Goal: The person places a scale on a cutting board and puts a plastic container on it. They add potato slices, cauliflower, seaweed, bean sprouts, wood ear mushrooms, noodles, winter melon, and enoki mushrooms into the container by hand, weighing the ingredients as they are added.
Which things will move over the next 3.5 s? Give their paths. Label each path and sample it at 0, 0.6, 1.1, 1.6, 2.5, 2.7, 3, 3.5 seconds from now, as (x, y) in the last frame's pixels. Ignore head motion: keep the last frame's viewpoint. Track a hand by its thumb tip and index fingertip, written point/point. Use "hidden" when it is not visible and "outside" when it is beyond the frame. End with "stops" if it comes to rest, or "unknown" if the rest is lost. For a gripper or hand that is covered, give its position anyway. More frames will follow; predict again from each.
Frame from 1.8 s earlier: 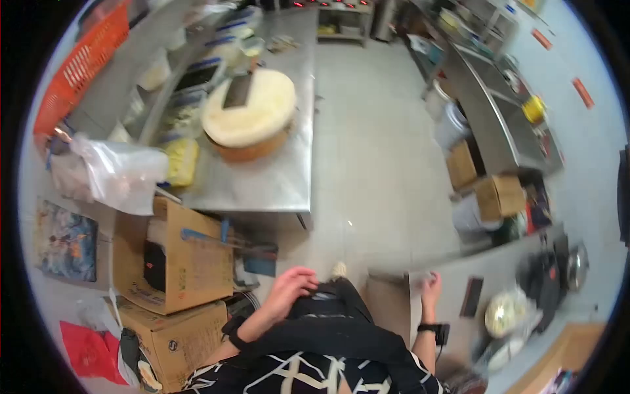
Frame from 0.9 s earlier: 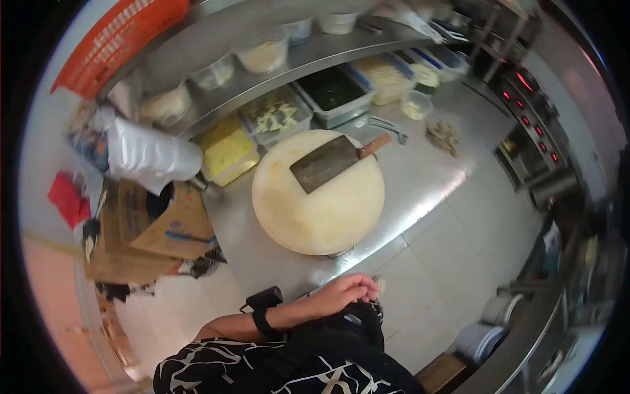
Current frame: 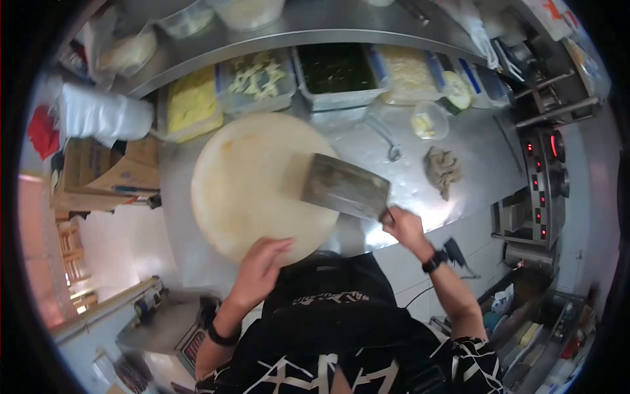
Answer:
cleaver with wooden handle: (352, 190) (464, 156) (460, 152) stops
blue and white digital scale: hidden (515, 59) (512, 61) (522, 92) (231, 217) stops
brown cleaning rag: (443, 169) (443, 169) (443, 169) (443, 169) (443, 169) (438, 159) (397, 197) (336, 132)
round cutting board: (266, 189) (266, 189) (266, 189) (263, 191) (232, 196) stops
left hand: (279, 259)/(292, 245) (382, 214)/(387, 204) (396, 203)/(395, 196) (327, 213)/(332, 204) (264, 251)/(273, 238) (277, 259)/(286, 250) (295, 265)/(299, 257) (346, 199)/(340, 181)
right hand: (385, 225)/(391, 216) (459, 176)/(463, 173) (513, 74)/(508, 74) (526, 111)/(521, 107) (354, 200)/(349, 192) (434, 169)/(436, 161) (392, 217)/(389, 213) (404, 185)/(404, 175)

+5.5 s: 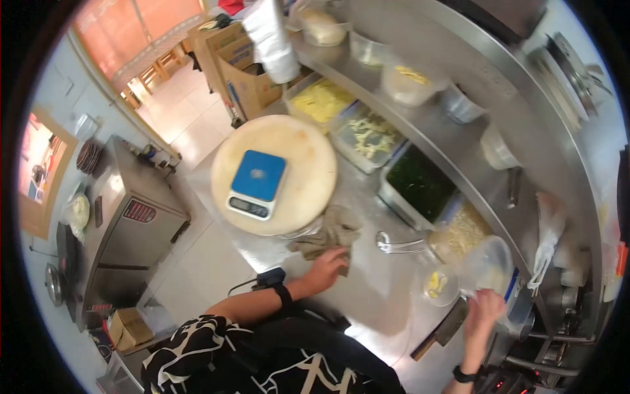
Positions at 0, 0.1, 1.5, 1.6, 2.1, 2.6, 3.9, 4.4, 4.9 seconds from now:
clear round plastic container: (486, 268) (422, 243) (260, 156) stops
handful of potato slices: hidden hidden hidden hidden hidden hidden (346, 104) (336, 108) (270, 154)
left hand: (337, 269)/(345, 266) (323, 278)/(331, 278) (217, 180)/(226, 153) (218, 176)/(226, 147) (223, 170)/(231, 154) (211, 164)/(206, 151) (226, 137)/(231, 130) (279, 113)/(283, 102) (221, 143)/(226, 135)
right hand: (472, 305)/(476, 294) (408, 288)/(404, 276) (243, 216)/(242, 191) (243, 216)/(242, 192) (260, 213)/(260, 202) (305, 134)/(305, 127) (343, 99)/(344, 97) (323, 95)/(330, 95) (257, 139)/(264, 129)

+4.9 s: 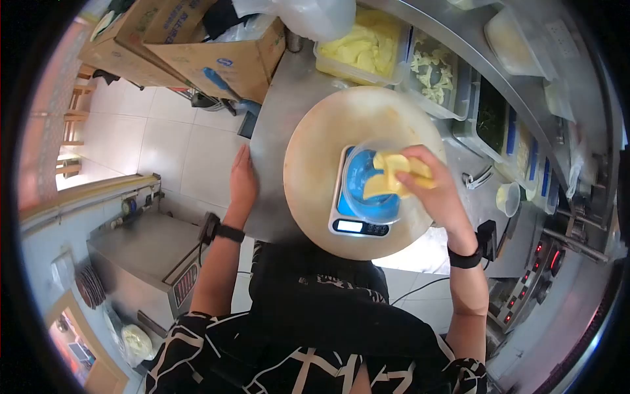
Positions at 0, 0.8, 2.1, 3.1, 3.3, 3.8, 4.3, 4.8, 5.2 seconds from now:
handful of potato slices: (396, 174) (380, 181) stops
handful of cauliflower: hidden hidden hidden (428, 77) (420, 92) (444, 86) (369, 182) stops
left hand: (249, 163)/(247, 146) (250, 275)/(253, 273) outside (258, 224)/(252, 228) (256, 228)/(258, 235) stops
right hand: (401, 179)/(401, 158) (431, 162)/(428, 155) (340, 309)/(334, 297) (427, 86)/(430, 71) (417, 103)/(415, 85) (442, 88)/(444, 74) (423, 173)/(419, 155) (422, 172)/(419, 164) (374, 170)/(366, 168)

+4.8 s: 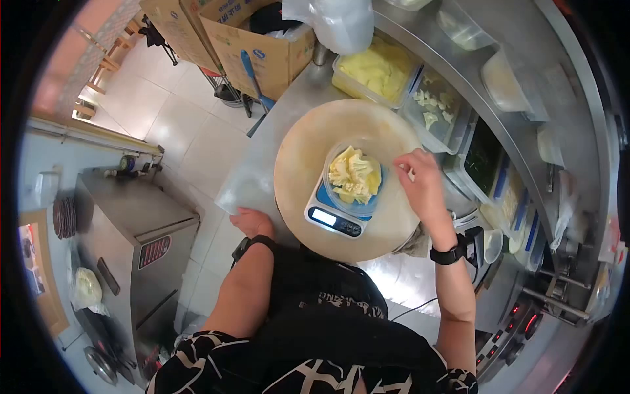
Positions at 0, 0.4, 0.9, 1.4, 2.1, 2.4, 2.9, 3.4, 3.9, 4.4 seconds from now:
handful of green seaweed strips: hidden hidden hidden hidden (475, 165) (492, 170) (504, 168) (387, 170) (359, 178) (359, 178)
left hand: (239, 207)/(235, 215) (238, 208)/(235, 215) (238, 207)/(234, 215) (246, 209)/(237, 214) (238, 204)/(241, 214) (238, 204)/(242, 213) (241, 210)/(236, 214) (238, 209)/(235, 217) (234, 225)/(222, 220) (370, 210)/(383, 192)
right hand: (400, 171)/(398, 162) (357, 162)/(350, 159) (404, 104)/(407, 100) (446, 173)/(446, 166) (469, 166)/(473, 160) (496, 165)/(496, 158) (528, 168)/(521, 156) (399, 177)/(395, 159) (401, 189)/(398, 175) (427, 177)/(423, 164)

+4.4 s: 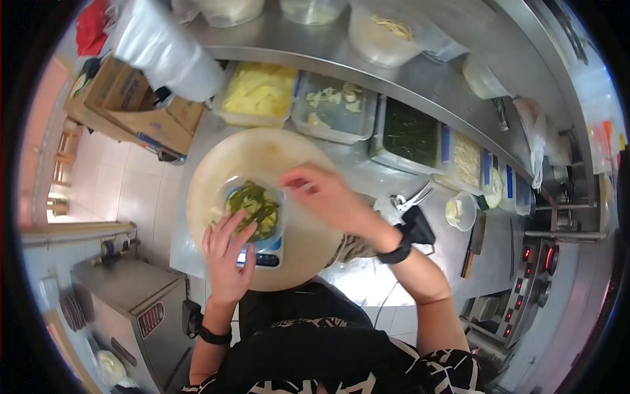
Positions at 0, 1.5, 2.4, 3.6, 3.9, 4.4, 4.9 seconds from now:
handful of bean sprouts: hidden (473, 165) (480, 171) (242, 201) (246, 213) stops
left hand: (249, 247)/(253, 227) (277, 259)/(282, 247) (281, 266)/(291, 259) unknown
right hand: (293, 194)/(285, 181) (474, 160)/(475, 154) (483, 168)/(484, 164) (251, 219)/(239, 198) (250, 231)/(235, 204) (256, 204)/(248, 199) (445, 161)/(442, 155)

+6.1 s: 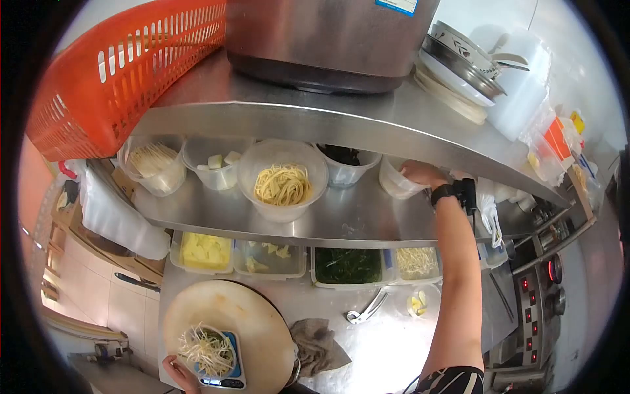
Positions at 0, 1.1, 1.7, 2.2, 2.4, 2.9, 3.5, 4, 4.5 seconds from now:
white tofu pieces: hidden hidden (279, 283) (203, 339) (203, 339) (203, 339) (203, 339) (203, 339) hidden
dark wood ear mushrooms: (342, 155) hidden hidden hidden hidden (340, 148) (359, 144) (197, 342) (182, 342)
left hand: (176, 362)/(174, 357) (177, 366)/(173, 358) (178, 367)/(173, 359) (178, 367)/(175, 360) (179, 365)/(176, 360) (178, 363)/(176, 358) (177, 362)/(179, 362) (170, 367)/(165, 359) (195, 366)/(177, 347)
right hand: (402, 179)/(401, 170) (403, 170)/(406, 167) (270, 292)/(270, 284) (203, 333)/(195, 323) (287, 178)/(288, 176) (338, 153)/(339, 139) (369, 127)/(368, 126) (197, 331)/(192, 327) (191, 338)/(192, 334)

